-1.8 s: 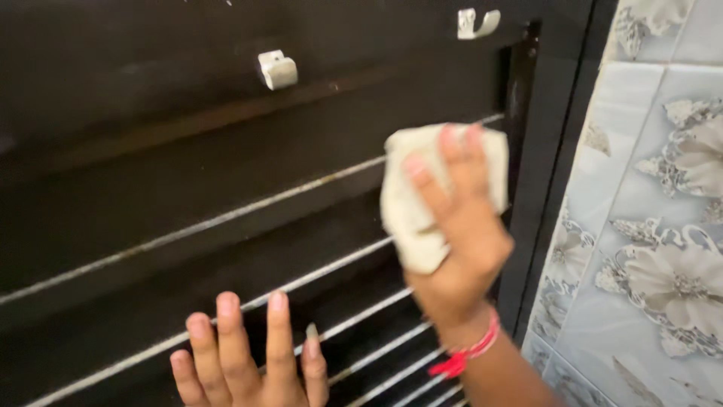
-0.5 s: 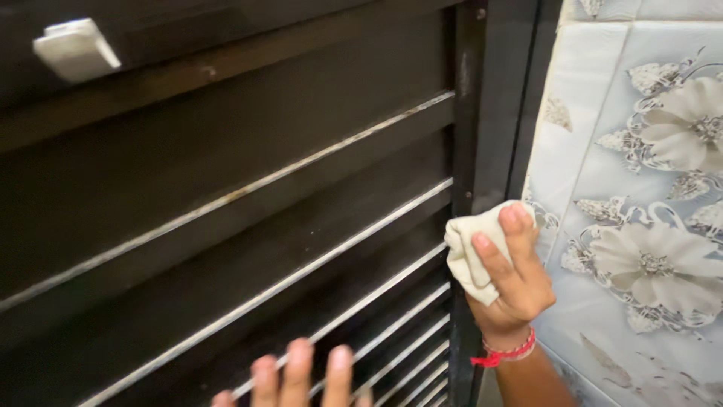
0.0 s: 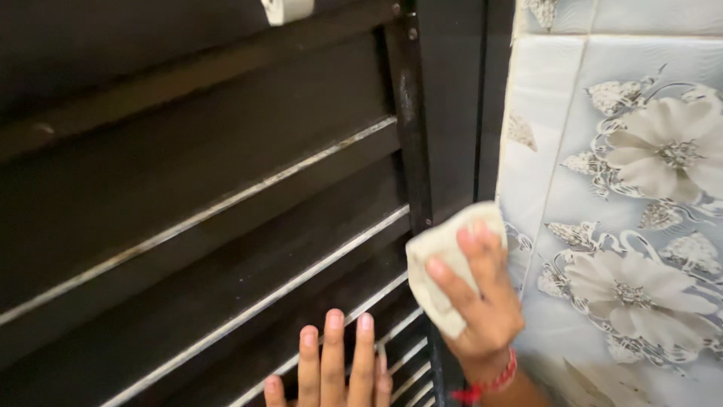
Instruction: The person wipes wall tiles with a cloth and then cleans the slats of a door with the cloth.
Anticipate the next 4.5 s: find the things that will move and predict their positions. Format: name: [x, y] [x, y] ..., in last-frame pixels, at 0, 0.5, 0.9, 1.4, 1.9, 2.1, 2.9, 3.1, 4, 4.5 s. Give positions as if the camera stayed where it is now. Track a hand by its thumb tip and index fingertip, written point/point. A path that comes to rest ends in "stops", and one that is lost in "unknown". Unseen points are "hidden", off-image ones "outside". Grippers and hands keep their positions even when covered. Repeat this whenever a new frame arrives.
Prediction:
cream cleaning cloth: [452, 262] [453, 267] [457, 240] [451, 285] [441, 231] [444, 291] [437, 258] [443, 302] [446, 294] [440, 239]
left hand: [380, 356]/[362, 315] [378, 348]/[365, 313] [378, 347]/[366, 311] [375, 345]/[364, 309] [369, 354]/[358, 309] [368, 351]/[360, 308] [367, 346]/[362, 304] stops
right hand: [419, 281]/[437, 260] [430, 272]/[446, 258] [428, 248]/[446, 233] [419, 296]/[430, 288] [409, 241]/[428, 227] [420, 310]/[430, 295] [408, 268]/[426, 258] [413, 310]/[430, 299] [419, 305]/[436, 294] [406, 241]/[429, 230]

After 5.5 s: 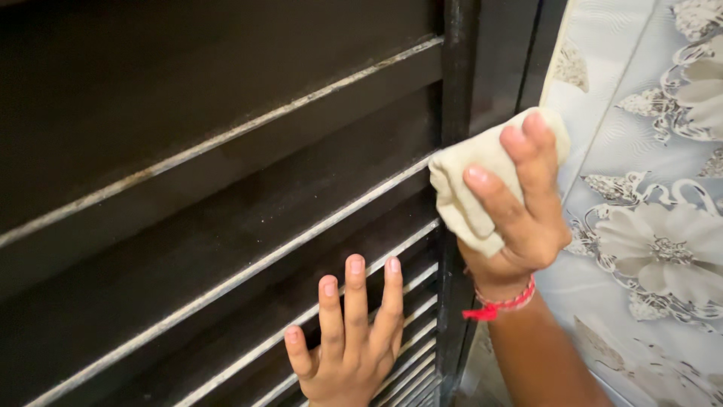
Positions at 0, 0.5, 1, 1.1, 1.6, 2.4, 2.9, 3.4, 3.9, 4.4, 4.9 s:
cream cleaning cloth: [488, 175] [478, 261] [491, 184] [485, 217] [478, 234] [464, 271] [478, 222] [474, 249] [466, 279] [462, 320] [543, 246]
left hand: [395, 295]/[391, 258] [401, 298]/[397, 259] [396, 296]/[389, 257] [397, 296]/[390, 256] [394, 292]/[388, 256] [386, 288]/[385, 252] [388, 288]/[388, 254] [391, 284]/[389, 250] [389, 286]/[386, 251] [398, 305]/[400, 266] outside
right hand: [440, 185]/[470, 172] [443, 268]/[465, 261] [462, 183]/[489, 168] [455, 223]/[481, 214] [448, 236]/[479, 220] [436, 284]/[453, 275] [440, 232]/[465, 225] [442, 265]/[460, 254] [445, 296]/[457, 280] [442, 334]/[453, 317] [517, 239]/[572, 209]

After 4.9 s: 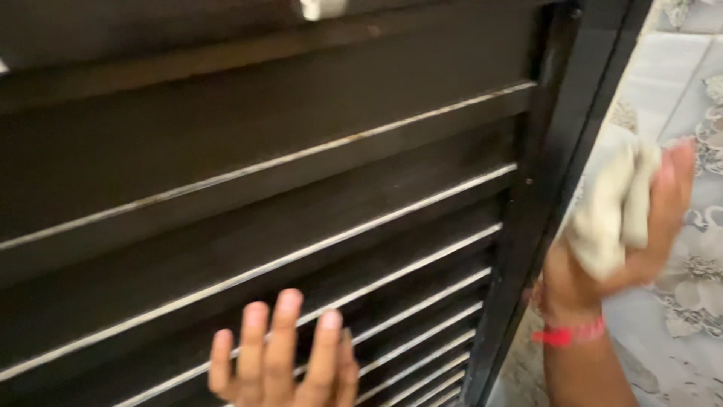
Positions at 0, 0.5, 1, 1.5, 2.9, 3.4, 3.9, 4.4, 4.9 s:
cream cleaning cloth: [610, 201] [420, 183] [517, 93] [351, 159] [277, 182] [490, 134] [242, 211] [469, 145] [234, 215]
left hand: [339, 335]/[331, 312] [301, 335]/[278, 297] [295, 331]/[270, 287] [298, 331]/[272, 288] [310, 327]/[287, 283] [317, 321]/[291, 281] [311, 324]/[287, 284] [311, 320]/[285, 282] [305, 325]/[282, 286]
right hand: [589, 198]/[634, 172] [389, 185]/[401, 152] [505, 84]/[535, 37] [344, 161]/[349, 116] [264, 216]/[245, 178] [478, 125]/[493, 96] [215, 230]/[198, 191] [452, 141]/[459, 118] [210, 241]/[191, 211]

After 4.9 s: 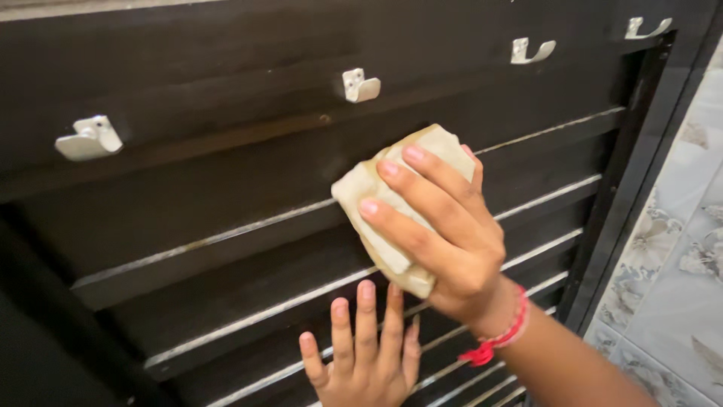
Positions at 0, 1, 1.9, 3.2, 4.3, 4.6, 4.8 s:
cream cleaning cloth: [399, 203] [414, 218] [510, 195] [433, 246] [582, 211] [548, 228] [460, 270]
left hand: [411, 324]/[391, 286] [409, 326]/[392, 286] [415, 322]/[396, 283] [411, 332]/[384, 291] [404, 328]/[375, 287] stops
right hand: [371, 230]/[369, 200] [399, 247]/[394, 216] [493, 204]/[510, 168] [420, 287]/[410, 252] [555, 225]/[562, 194] [527, 235]/[541, 206] [441, 299]/[441, 272]

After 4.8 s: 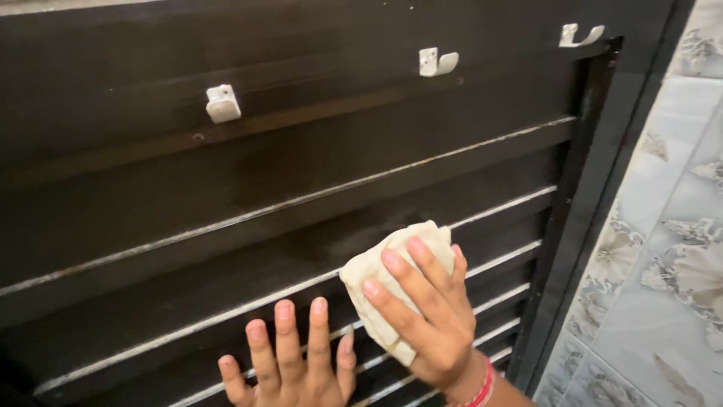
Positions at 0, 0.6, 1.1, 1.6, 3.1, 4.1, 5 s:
cream cleaning cloth: [393, 283] [510, 243] [615, 131] [489, 190] [510, 87] [385, 60] [45, 140]
left hand: [346, 339]/[317, 299] [381, 328]/[363, 288] [404, 233]/[394, 180] [376, 217]/[353, 162] [364, 267]/[356, 211] [265, 215]/[183, 137] [73, 270]/outside
right hand: [374, 310]/[374, 284] [507, 247]/[530, 211] [615, 138]/[671, 89] [472, 210]/[486, 164] [498, 93]/[515, 50] [389, 84]/[402, 16] [64, 149]/outside

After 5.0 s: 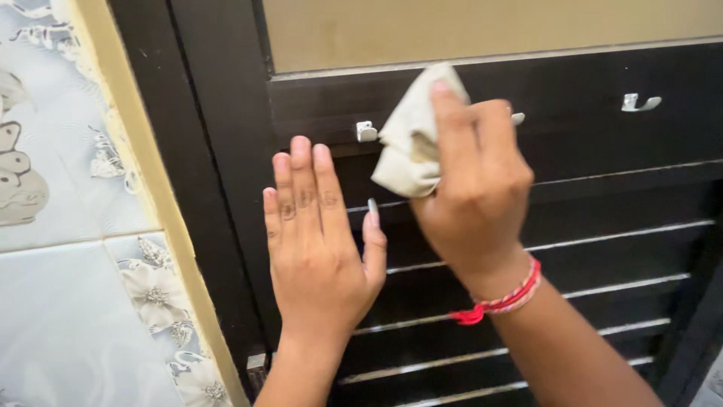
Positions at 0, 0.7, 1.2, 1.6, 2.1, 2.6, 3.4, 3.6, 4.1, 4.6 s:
cream cleaning cloth: [416, 133] [429, 120] [428, 168] [297, 172] [340, 280] [483, 357] [403, 292] [490, 284] [412, 293] [513, 286]
left hand: [369, 213]/[317, 151] [368, 222]/[322, 157] [334, 241]/[300, 175] [296, 289]/[248, 204] [305, 369]/[255, 308] outside/[351, 365] [416, 385]/[379, 347] [417, 383]/[379, 346] [417, 389]/[383, 350] [421, 385]/[383, 351]
right hand: [409, 139]/[435, 82] [432, 118]/[455, 83] [411, 164]/[441, 124] [315, 186]/[296, 130] [332, 302]/[317, 283] [450, 381]/[462, 348] [393, 318]/[383, 295] [469, 293]/[474, 277] [387, 307]/[392, 280] [490, 293]/[510, 270]

